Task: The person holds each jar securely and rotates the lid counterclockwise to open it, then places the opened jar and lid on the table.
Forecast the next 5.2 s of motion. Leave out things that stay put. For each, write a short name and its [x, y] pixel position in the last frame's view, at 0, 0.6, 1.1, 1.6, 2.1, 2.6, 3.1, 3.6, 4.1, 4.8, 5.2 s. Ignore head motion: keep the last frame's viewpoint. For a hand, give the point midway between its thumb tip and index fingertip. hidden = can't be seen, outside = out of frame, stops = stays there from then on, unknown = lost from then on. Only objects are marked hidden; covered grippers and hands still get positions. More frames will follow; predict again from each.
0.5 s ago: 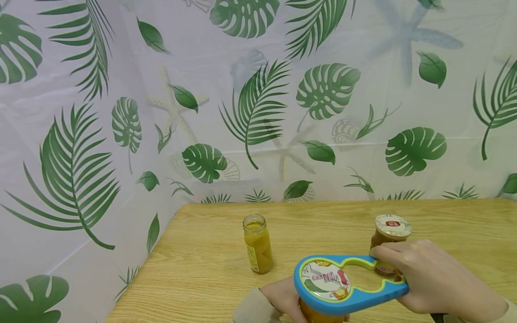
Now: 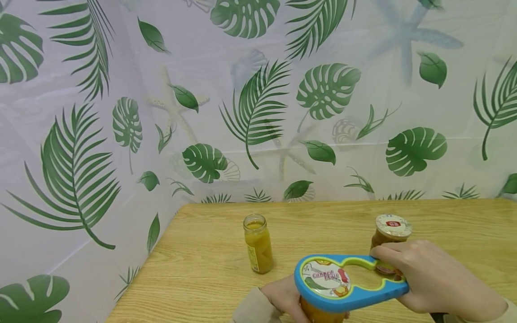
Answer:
blue and green jar opener: [354, 281] [355, 277] [355, 277] [358, 266] [362, 251] [372, 235] [378, 230] [377, 231] stops
orange fruit jar with purple label: [324, 315] [324, 312] [325, 311] [327, 303] [328, 287] [326, 274] [322, 270] [323, 276] stops
white lid with canned fruit print: [325, 278] [326, 274] [326, 273] [330, 261] [336, 243] [348, 225] [355, 219] [353, 219] stops
left hand: [334, 285] [335, 287] [336, 287] [339, 283] [341, 278] [337, 269] [335, 264] [334, 270] stops
right hand: [379, 263] [378, 262] [379, 262] [382, 256] [386, 249] [395, 236] [400, 235] stops

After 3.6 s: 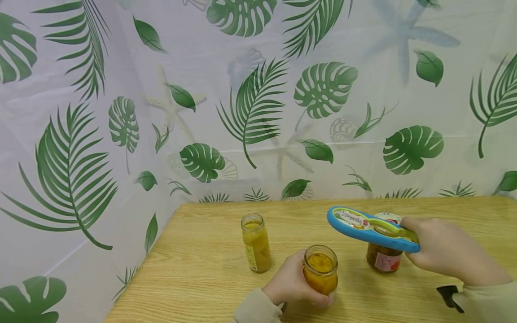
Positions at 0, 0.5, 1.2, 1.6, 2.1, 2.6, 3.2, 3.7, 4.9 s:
orange fruit jar with purple label: [321, 275] [321, 276] [322, 277] [320, 277] [318, 275] [318, 276] [316, 267] [315, 260] [318, 248]
left hand: [332, 269] [332, 271] [332, 273] [331, 271] [329, 269] [324, 265] [322, 257] [321, 251] [324, 239]

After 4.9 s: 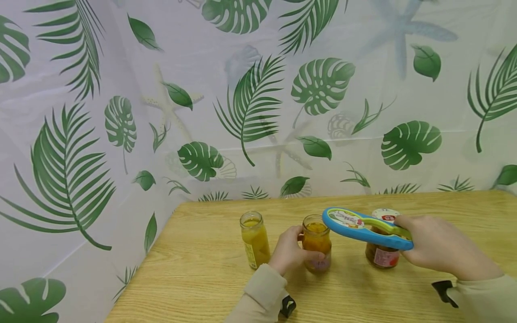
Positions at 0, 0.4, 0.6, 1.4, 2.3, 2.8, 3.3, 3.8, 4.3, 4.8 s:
blue and green jar opener: [368, 229] [368, 229] [367, 229] [350, 247] [345, 295] [347, 299] stops
white lid with canned fruit print: [346, 219] [345, 219] [344, 219] [325, 238] [320, 290] [321, 294] [322, 300] [322, 306] [323, 307] [333, 285]
left hand: [322, 236] [322, 236] [322, 236] [303, 237] [290, 241] [289, 242] [290, 244] [291, 246] stops
right hand: [391, 232] [391, 232] [390, 233] [369, 248] [365, 283] [368, 287] [371, 292] stops

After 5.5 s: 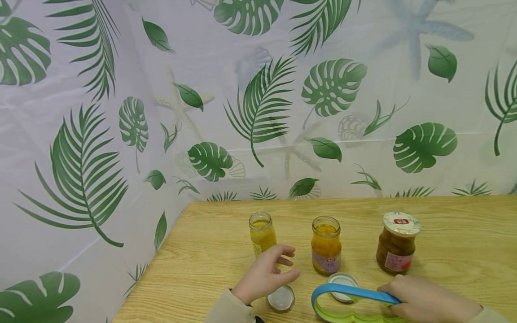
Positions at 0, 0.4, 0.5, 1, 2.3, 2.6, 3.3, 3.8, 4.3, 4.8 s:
blue and green jar opener: [358, 303] [357, 302] [357, 302] [354, 299] [385, 241] [399, 225] [415, 218] [421, 215] [428, 213] [427, 214]
left hand: [303, 251] [304, 252] [305, 253] [305, 253] [315, 259] [319, 260] [341, 268] [354, 269] [373, 261] [378, 252]
right hand: [382, 298] [382, 297] [382, 297] [377, 291] [400, 246] [406, 232] [418, 226] [424, 229] [429, 226] [431, 227]

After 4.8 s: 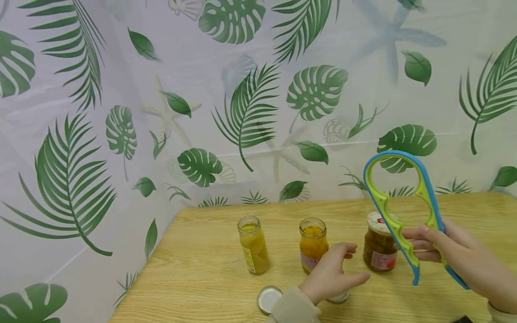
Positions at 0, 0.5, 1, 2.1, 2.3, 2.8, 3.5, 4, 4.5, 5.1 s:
blue and green jar opener: [406, 212] [411, 216] [413, 215] [415, 214] [414, 215] [415, 216] [414, 216] [411, 218] [412, 215] [387, 216]
dark fruit jar with cream lid: [381, 242] [381, 242] [381, 242] [382, 242] [382, 243] [382, 243] [374, 269] [360, 289] [355, 293] [352, 292]
left hand: [362, 251] [369, 248] [377, 243] [380, 234] [383, 232] [385, 234] [379, 256] [367, 275] [367, 282] [363, 283]
right hand: [410, 225] [413, 224] [414, 221] [418, 219] [419, 220] [421, 221] [418, 219] [417, 224] [412, 226] [397, 230]

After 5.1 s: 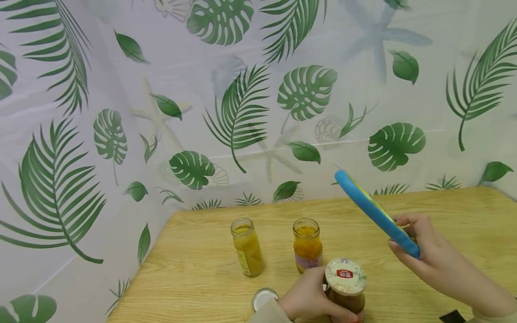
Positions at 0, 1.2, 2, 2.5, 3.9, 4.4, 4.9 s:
blue and green jar opener: [378, 214] [351, 249] [349, 257] [350, 256] [359, 271] [365, 278] [371, 285]
dark fruit jar with cream lid: [345, 292] [315, 262] [315, 265] [316, 266] [323, 285] [330, 293] [336, 299]
left hand: [356, 281] [328, 246] [331, 248] [332, 250] [339, 271] [343, 276] [349, 283]
right hand: [388, 228] [374, 247] [373, 251] [373, 255] [385, 261] [387, 263] [388, 264]

